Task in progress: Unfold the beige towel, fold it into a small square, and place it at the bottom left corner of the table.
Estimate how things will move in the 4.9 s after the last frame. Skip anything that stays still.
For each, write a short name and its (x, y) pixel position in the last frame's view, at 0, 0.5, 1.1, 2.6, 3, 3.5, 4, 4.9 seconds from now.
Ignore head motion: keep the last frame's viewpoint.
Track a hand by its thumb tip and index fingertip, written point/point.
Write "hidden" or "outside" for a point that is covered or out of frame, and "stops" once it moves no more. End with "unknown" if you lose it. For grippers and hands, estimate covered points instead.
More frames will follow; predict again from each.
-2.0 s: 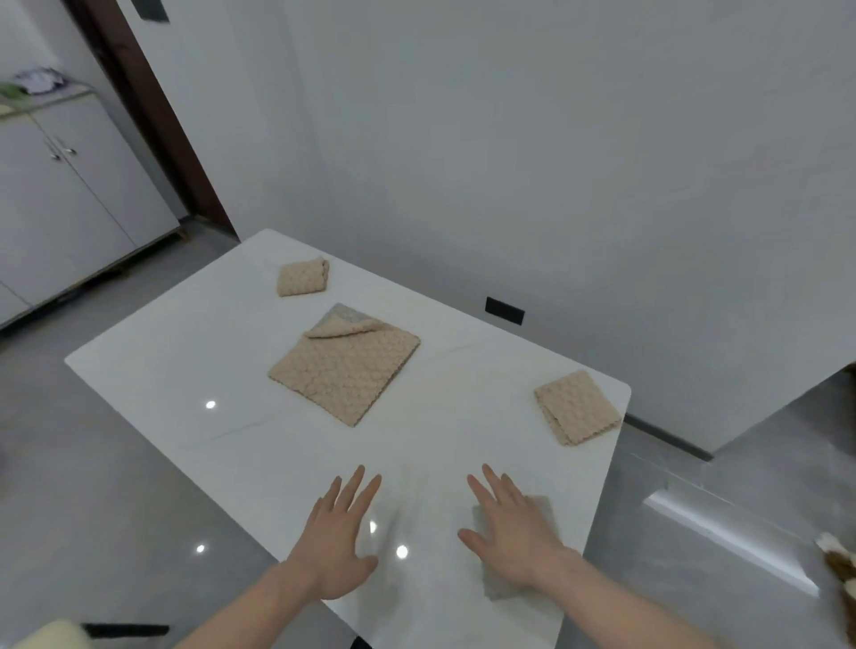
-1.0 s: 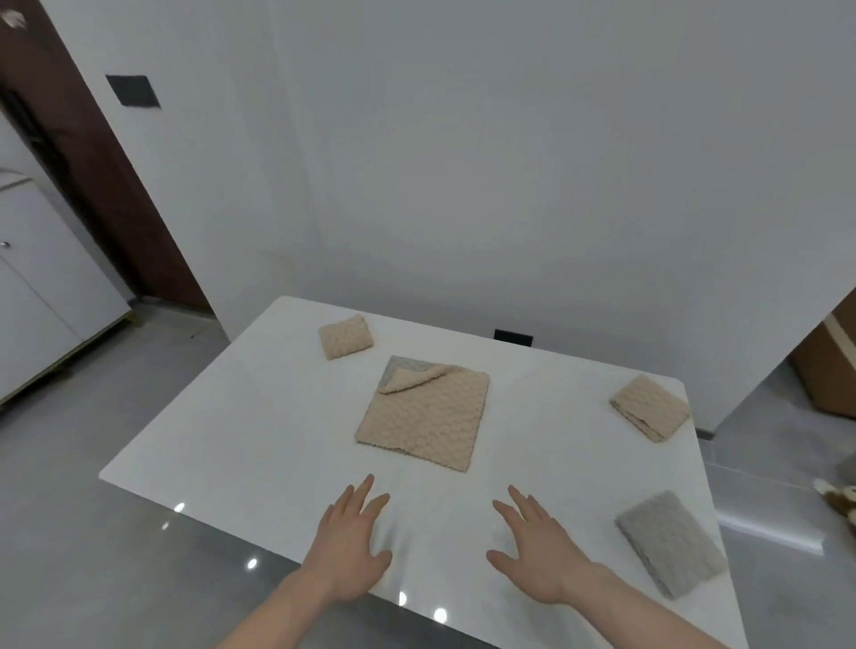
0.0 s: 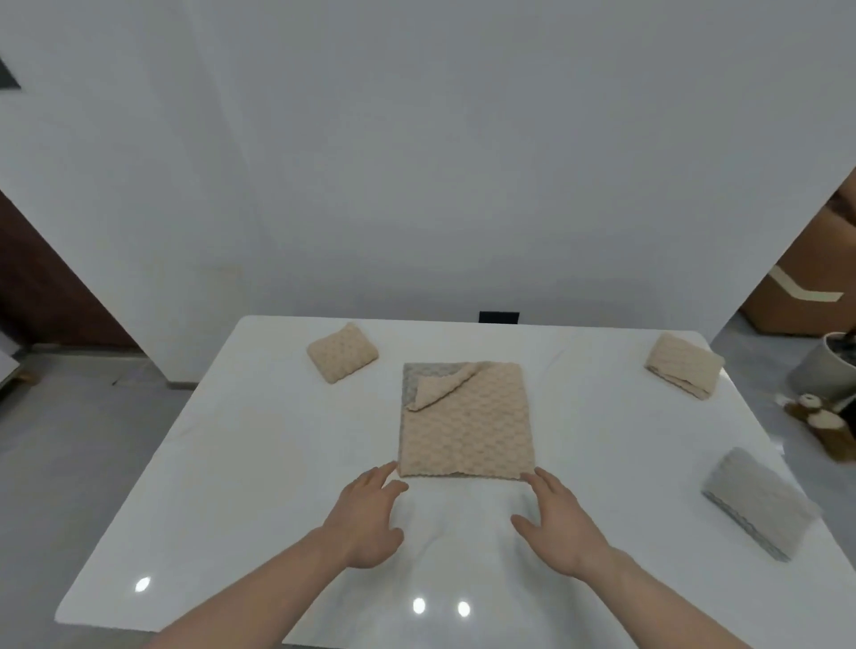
beige textured towel: (467, 422) (469, 421) (470, 417) (467, 481) (456, 518) (447, 578) (450, 534) (443, 525)
left hand: (401, 525)/(405, 476) (428, 473)/(427, 440) (420, 466)/(426, 454) (393, 538)/(398, 545) (345, 567)/(354, 564) (336, 541)/(328, 559) (359, 496)/(364, 504) (362, 519)/(367, 527)
right hand: (514, 513)/(524, 469) (497, 479)/(508, 449) (500, 483)/(507, 455) (530, 550)/(522, 545) (546, 592)/(529, 584) (519, 579)/(513, 586) (514, 515)/(509, 514) (498, 561)/(488, 561)

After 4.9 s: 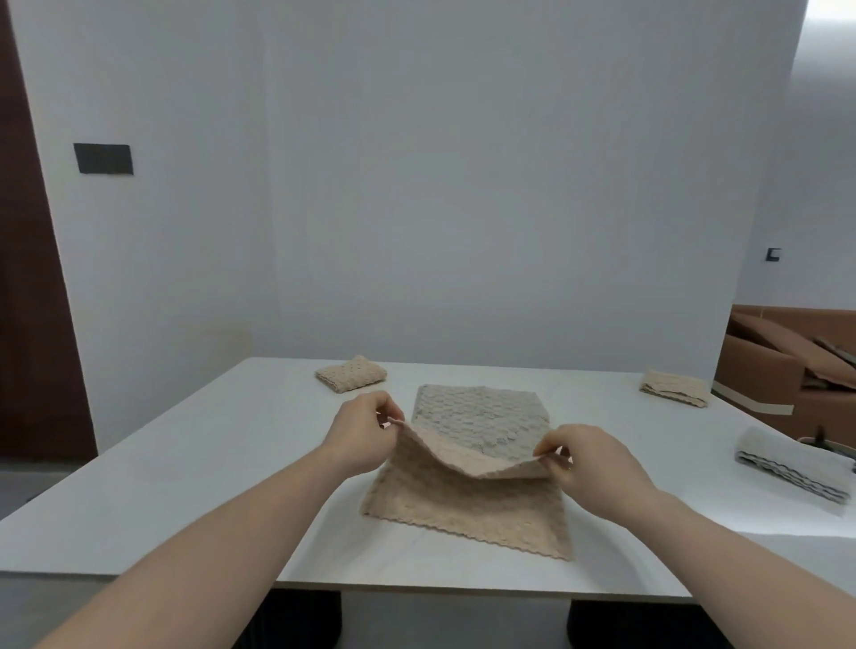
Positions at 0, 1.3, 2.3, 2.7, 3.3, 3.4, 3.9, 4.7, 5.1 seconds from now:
beige textured towel: (471, 491) (473, 500) (482, 513) (481, 512) (468, 516) (470, 516) (474, 513) (429, 515) (419, 508)
left hand: (392, 422)/(400, 422) (383, 502)/(382, 504) (481, 513)/(473, 477) (478, 506)/(460, 467) (415, 496)/(395, 463) (410, 492)/(390, 463) (394, 484)/(388, 462) (376, 464)/(386, 475) (393, 475)/(385, 494)
right hand: (547, 455)/(536, 459) (546, 560)/(547, 557) (496, 500)/(497, 463) (496, 505)/(506, 467) (525, 498)/(548, 468) (530, 490)/(555, 470) (539, 488)/(553, 496) (411, 474)/(411, 456) (441, 465)/(422, 451)

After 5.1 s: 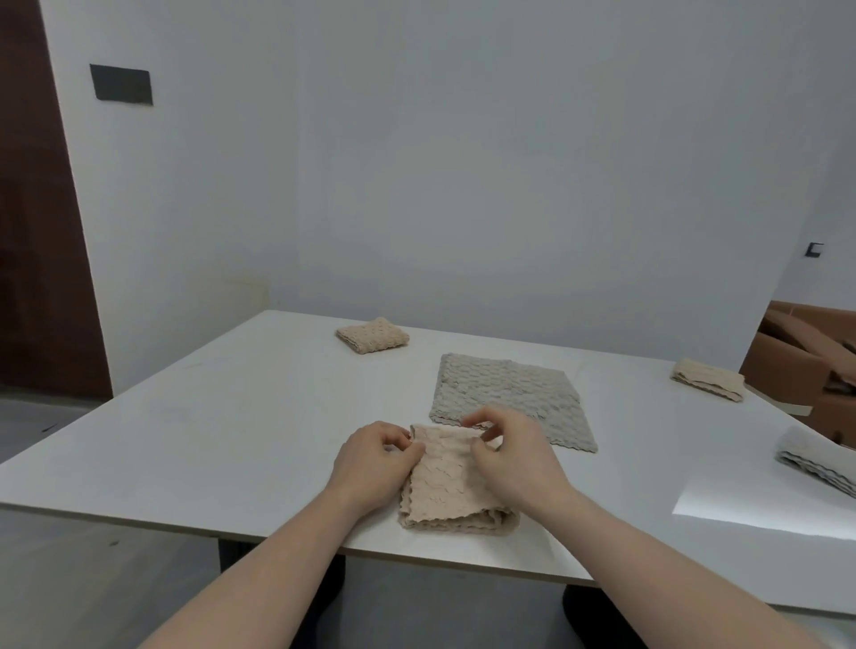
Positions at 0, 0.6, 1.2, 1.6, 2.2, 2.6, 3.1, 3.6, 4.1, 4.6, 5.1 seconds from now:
beige textured towel: (451, 480) (447, 484) (453, 484) (453, 486) (453, 481) (459, 476) (443, 442) (430, 365) (353, 337) (221, 327) (205, 334)
left hand: (424, 444)/(414, 462) (442, 465)/(441, 431) (442, 469)/(425, 432) (427, 464)/(413, 432) (417, 463)/(405, 425) (434, 457)/(412, 438) (418, 439)/(408, 433) (399, 339)/(398, 344) (313, 335)/(305, 341) (189, 325)/(154, 324) (176, 332)/(129, 329)
right hand: (478, 438)/(459, 422) (461, 481)/(463, 443) (469, 481)/(482, 441) (476, 484)/(488, 445) (482, 483)/(495, 441) (484, 479)/(499, 432) (477, 457)/(495, 432) (471, 357)/(467, 371) (387, 313)/(391, 320) (264, 311)/(276, 316) (248, 321)/(256, 323)

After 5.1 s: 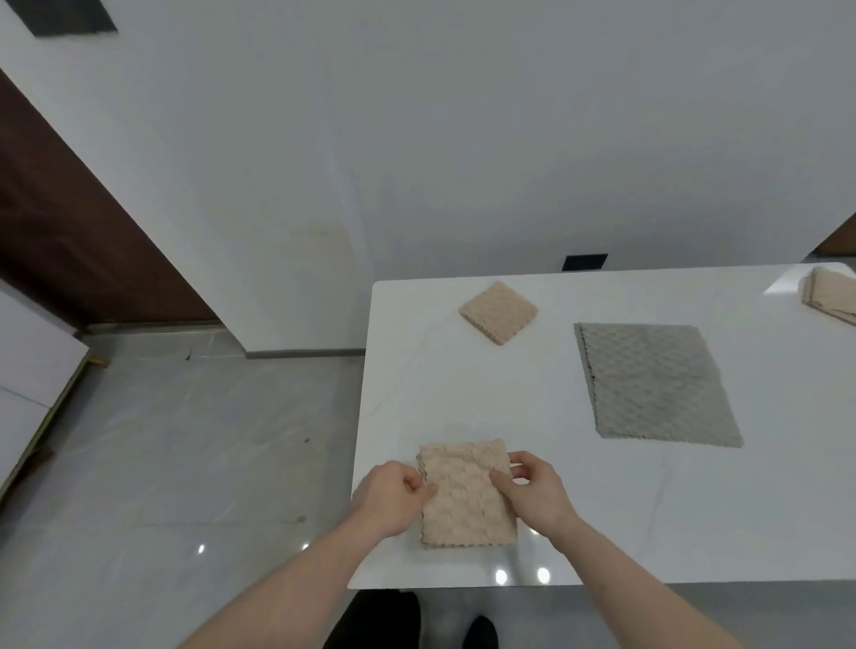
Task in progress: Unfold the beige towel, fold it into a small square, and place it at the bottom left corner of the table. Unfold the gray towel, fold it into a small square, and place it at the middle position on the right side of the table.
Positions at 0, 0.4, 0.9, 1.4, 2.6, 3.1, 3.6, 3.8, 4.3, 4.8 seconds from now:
beige textured towel: (467, 494) (436, 456) (411, 422) (407, 404) (399, 381) (401, 375) (397, 382) stops
left hand: (434, 485)/(412, 506) (400, 447)/(380, 459) (371, 408)/(356, 415) (375, 399)/(369, 410) (382, 397)/(381, 363) (381, 396)/(387, 381) (425, 461)/(442, 421) (458, 497)/(470, 450) (502, 522)/(509, 470) (610, 518)/(597, 465)
right hand: (493, 474)/(495, 467) (459, 437)/(462, 432) (429, 401)/(433, 398) (421, 375)/(425, 366) (403, 387)/(416, 358) (427, 412)/(434, 380) (521, 483)/(528, 434) (556, 517)/(561, 460) (619, 551)/(627, 491) (743, 532)/(729, 472)

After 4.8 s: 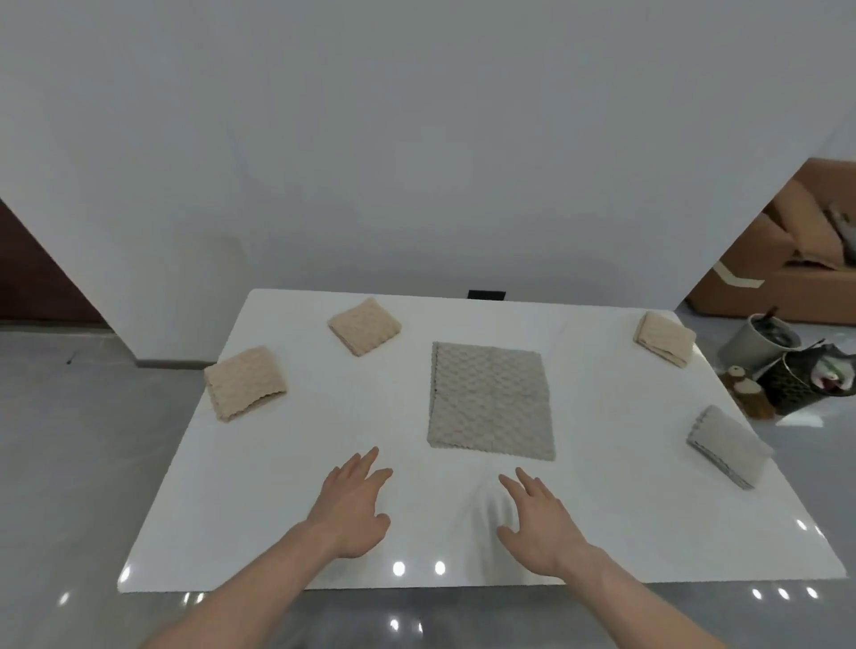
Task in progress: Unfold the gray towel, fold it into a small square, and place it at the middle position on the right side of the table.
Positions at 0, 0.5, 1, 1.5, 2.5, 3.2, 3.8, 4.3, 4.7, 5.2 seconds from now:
gray textured towel: (490, 399) (490, 399) (491, 400) (491, 403) (493, 401) (504, 403) (509, 513) (492, 507) (495, 488) (496, 492)
left hand: (383, 507)/(389, 459) (461, 464)/(461, 425) (465, 444)/(462, 414) (458, 449)/(459, 430) (453, 444)/(458, 437) (463, 427)/(469, 421) (474, 510)/(471, 508) (451, 478)/(446, 486) (454, 451)/(453, 453) (457, 486)/(454, 488)
right hand: (502, 523)/(506, 470) (550, 465)/(549, 427) (517, 451)/(521, 423) (523, 459)/(525, 438) (548, 449)/(540, 438) (567, 438)/(557, 429) (625, 513)/(621, 513) (578, 485)/(573, 493) (570, 456)/(565, 457) (576, 485)/(568, 486)

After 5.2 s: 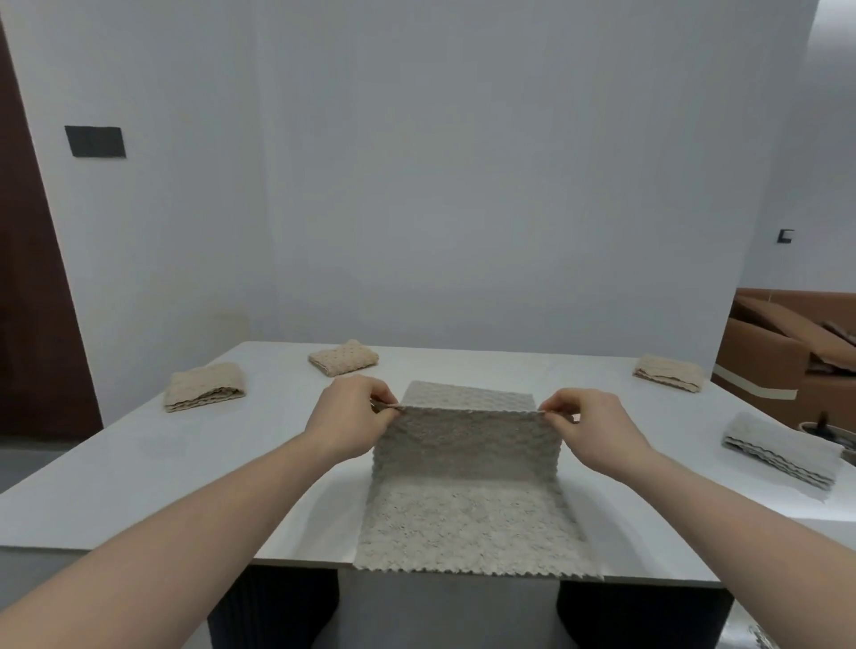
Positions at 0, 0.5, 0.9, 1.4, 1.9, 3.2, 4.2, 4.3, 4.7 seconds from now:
gray textured towel: (469, 484) (478, 525) (478, 525) (483, 529) (481, 512) (484, 499) stops
left hand: (399, 407)/(395, 410) (401, 506)/(391, 505) (399, 551)/(383, 547) (430, 522)/(410, 516) (476, 518)/(462, 472) (473, 524)/(459, 477) (419, 491)/(414, 458) stops
right hand: (551, 414)/(541, 417) (574, 516)/(568, 522) (573, 565)/(577, 570) (553, 518)/(553, 531) (500, 506)/(505, 470) (518, 516)/(520, 473) (545, 491)/(566, 457) (542, 490)/(566, 457) (546, 496)/(564, 498)

